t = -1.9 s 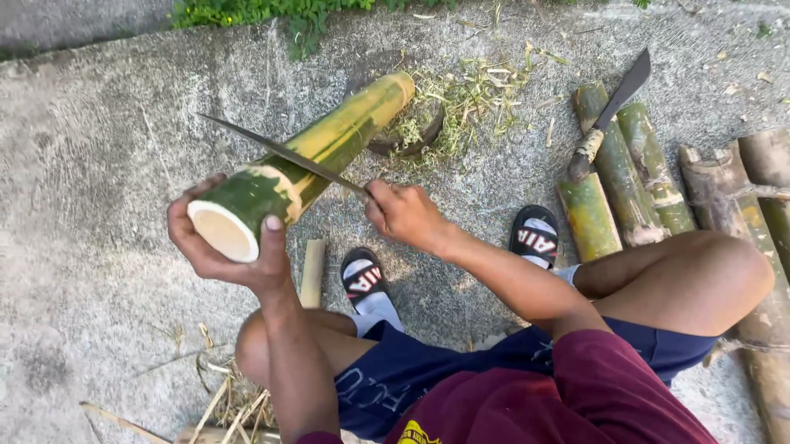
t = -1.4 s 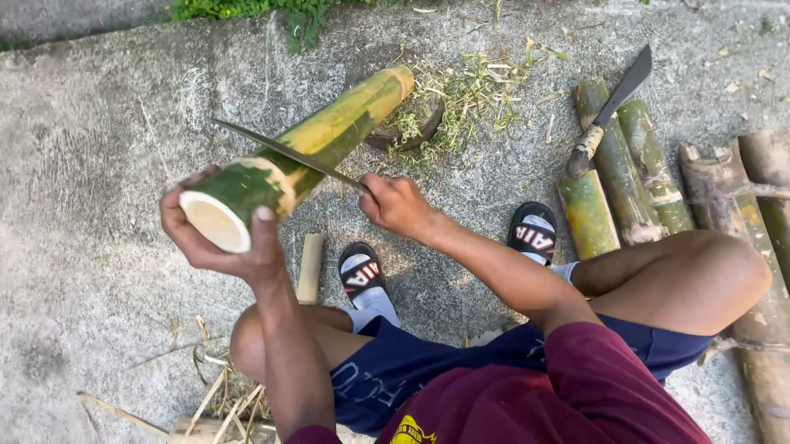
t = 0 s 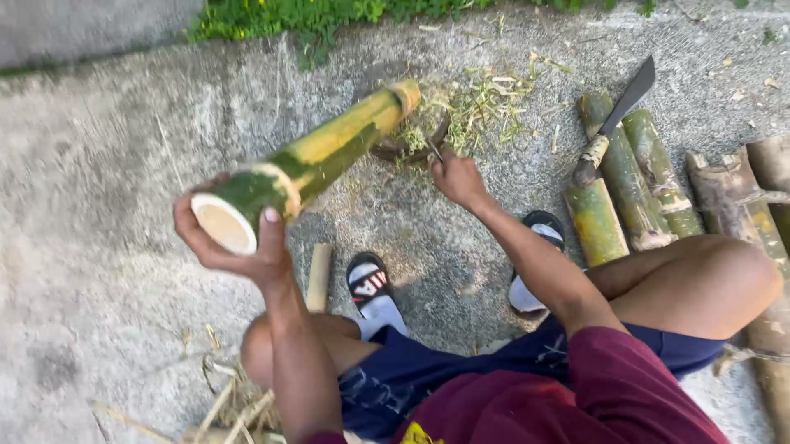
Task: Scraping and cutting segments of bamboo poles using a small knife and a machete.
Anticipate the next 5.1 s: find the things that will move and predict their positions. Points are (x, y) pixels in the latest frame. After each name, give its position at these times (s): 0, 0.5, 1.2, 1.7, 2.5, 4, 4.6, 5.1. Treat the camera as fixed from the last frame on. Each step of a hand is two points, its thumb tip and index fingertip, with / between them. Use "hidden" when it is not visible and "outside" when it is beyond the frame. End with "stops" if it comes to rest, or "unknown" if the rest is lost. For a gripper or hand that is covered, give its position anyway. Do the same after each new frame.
green partly scraped bamboo segment: (309, 163) (291, 149) (295, 134) (294, 149) (390, 125) (476, 127) (477, 135) (470, 133)
small knife with wooden handle: (426, 138) (469, 191) (475, 225) (475, 225) (475, 225) hidden hidden hidden
dark machete with wrapped handle: (614, 120) (614, 120) (625, 110) (626, 69) (543, 147) (469, 123) stops
left hand: (260, 204)/(184, 181) (243, 188)/(155, 194) (241, 198)/(149, 193) (290, 188)/(193, 185) (376, 128)/(285, 105) (459, 171)/(425, 119) (463, 176)/(426, 127) (456, 180)/(421, 132)
right hand: (441, 162)/(439, 163) (470, 224)/(481, 221) (584, 144)/(613, 133) (577, 126)/(585, 116) (534, 199)/(520, 172) (485, 200)/(490, 180) (486, 204)/(493, 195) (487, 192)/(494, 187)

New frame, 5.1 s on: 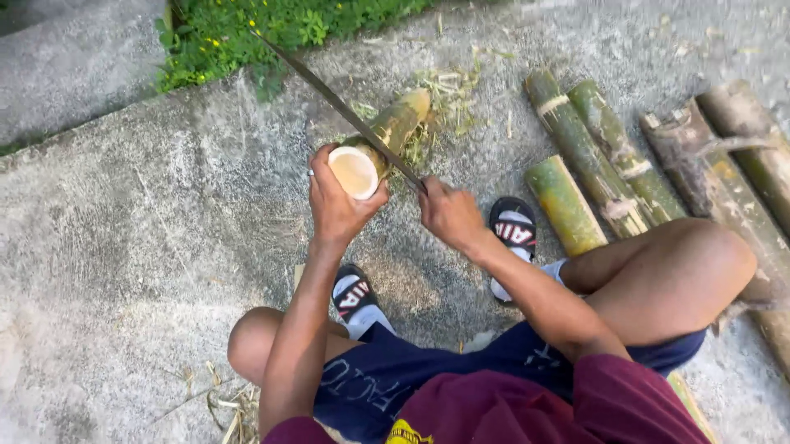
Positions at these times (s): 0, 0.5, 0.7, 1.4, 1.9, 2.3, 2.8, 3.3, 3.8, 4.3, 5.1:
dark machete with wrapped handle: (368, 134) (364, 133) (360, 134) (366, 136) (358, 134) (356, 144) (350, 146) (352, 144) (374, 137) (345, 150) (349, 139)
left hand: (382, 185)/(332, 148) (387, 183)/(334, 146) (381, 184)/(331, 144) (376, 188)/(328, 149) (375, 193)/(331, 144) (372, 196)/(327, 151) (371, 195)/(327, 148) (370, 194)/(326, 144) (351, 199)/(304, 141) (372, 191)/(326, 150) (375, 189)/(323, 149)
right hand: (419, 190)/(425, 184) (422, 192)/(427, 185) (420, 190)/(423, 181) (417, 189)/(421, 184) (417, 193)/(422, 188) (413, 200)/(418, 194) (411, 203)/(414, 189) (414, 197)/(419, 191) (420, 190)/(426, 186) (403, 205)/(407, 215) (408, 201)/(412, 200)

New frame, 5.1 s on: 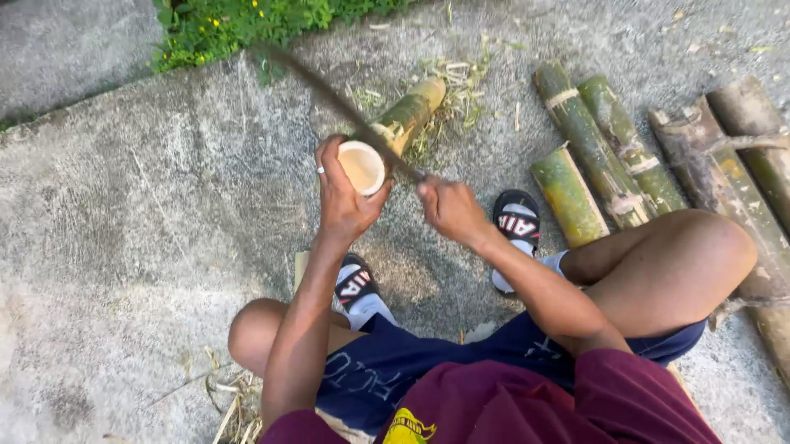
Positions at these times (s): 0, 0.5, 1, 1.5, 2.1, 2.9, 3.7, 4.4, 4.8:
dark machete with wrapped handle: (363, 128) (390, 133) (377, 131) (355, 139) (357, 143) (370, 137) (376, 140) (367, 140) (376, 143)
right hand: (421, 193)/(423, 193) (436, 182)/(436, 191) (421, 180)/(424, 193) (412, 191)/(418, 198) (415, 188)/(418, 193) stops

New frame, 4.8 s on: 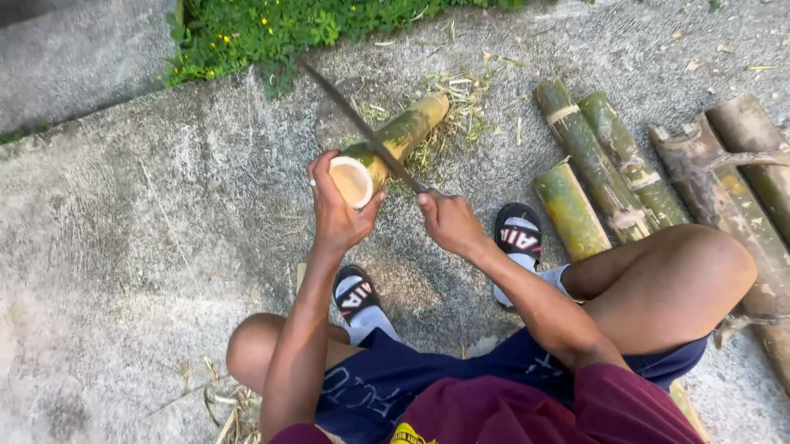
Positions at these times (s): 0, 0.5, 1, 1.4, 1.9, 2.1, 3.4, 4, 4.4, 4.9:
green partly scraped bamboo segment: (388, 146) (388, 142) (384, 144) (382, 140) (390, 141) (395, 143) (390, 137) (393, 131) (388, 137) (383, 136)
dark machete with wrapped handle: (380, 148) (371, 141) (354, 155) (395, 141) (366, 142) (364, 148) (394, 138) (389, 133) (390, 136) (375, 142)
left hand: (379, 189)/(334, 146) (379, 189)/(333, 147) (376, 188)/(324, 148) (375, 183)/(310, 140) (380, 189)/(327, 145) (385, 187)/(336, 147) (386, 184)/(332, 145) (382, 180)/(332, 137) (379, 176)/(327, 135) (374, 179)/(318, 142)
right hand: (424, 192)/(430, 209) (417, 188)/(421, 195) (412, 201)/(419, 198) (428, 183)/(433, 196) (419, 199)/(420, 204) (419, 203)/(423, 209) (428, 184)/(434, 197) (426, 177)/(430, 191) (430, 173)/(433, 185) (413, 182)/(418, 192)

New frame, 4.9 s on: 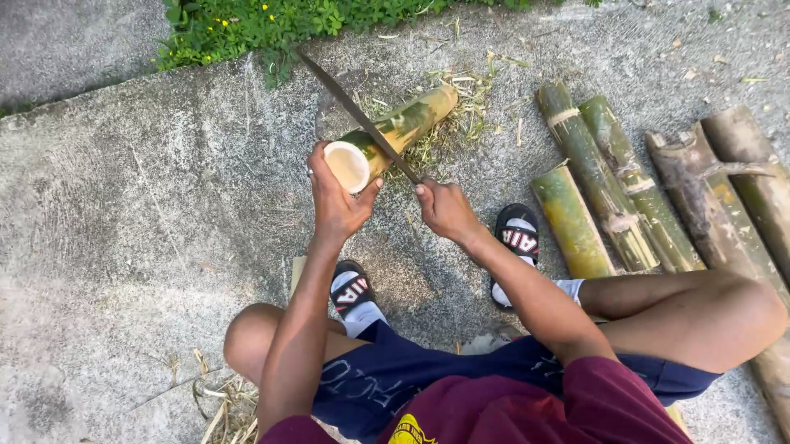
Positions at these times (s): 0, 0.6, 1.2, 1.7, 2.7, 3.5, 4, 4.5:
green partly scraped bamboo segment: (389, 134) (384, 135) (382, 140) (375, 125) (389, 143) (400, 140) stops
dark machete with wrapped handle: (380, 141) (405, 126) (390, 142) (366, 133) (416, 138) (371, 151) (405, 142) (380, 152)
left hand: (378, 178)/(324, 138) (378, 184)/(323, 147) (373, 182)/(314, 144) (367, 167)/(307, 131) (378, 182)/(327, 140) (389, 184)/(344, 143) (388, 178)/(341, 134) (385, 187)/(339, 143)
right hand: (417, 182)/(420, 192) (428, 177)/(430, 189) (417, 183)/(419, 194) (407, 178)/(411, 189) (444, 175)/(448, 199) (424, 202)/(431, 212) (442, 180)/(445, 199) (423, 206)/(429, 210)

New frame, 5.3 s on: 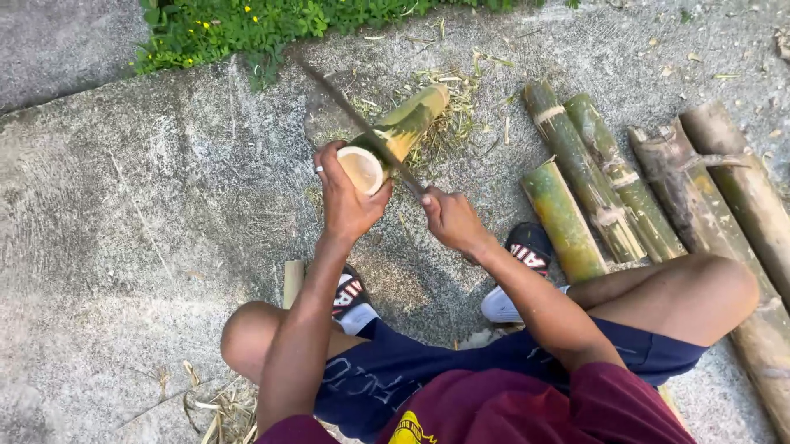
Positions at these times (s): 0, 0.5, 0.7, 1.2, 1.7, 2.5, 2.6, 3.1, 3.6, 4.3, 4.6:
green partly scraped bamboo segment: (393, 138) (391, 133) (390, 136) (390, 134) (387, 134) (377, 128) (376, 130) (389, 134) (379, 134) (400, 138) (396, 140)
dark machete with wrapped handle: (381, 147) (364, 153) (388, 141) (379, 149) (408, 136) (449, 156) (449, 156) (452, 159) (393, 153) (371, 153) (368, 153)
left hand: (386, 180)/(337, 139) (382, 180)/(335, 141) (383, 175)/(334, 136) (382, 177)/(330, 137) (385, 180)/(335, 139) (370, 154)/(314, 118) (369, 154)/(316, 121) (385, 162)/(348, 123) (376, 172)/(314, 128) (392, 183)/(352, 142) (389, 186)/(346, 149)
right hand: (420, 196)/(425, 204) (416, 199)/(422, 205) (427, 181)/(429, 194) (418, 198)/(421, 207) (438, 186)/(440, 202) (455, 206)/(458, 207) (456, 207)/(462, 208) (466, 202)/(457, 211) (431, 201)/(425, 226) (417, 204)/(420, 215) (410, 197)/(417, 210)

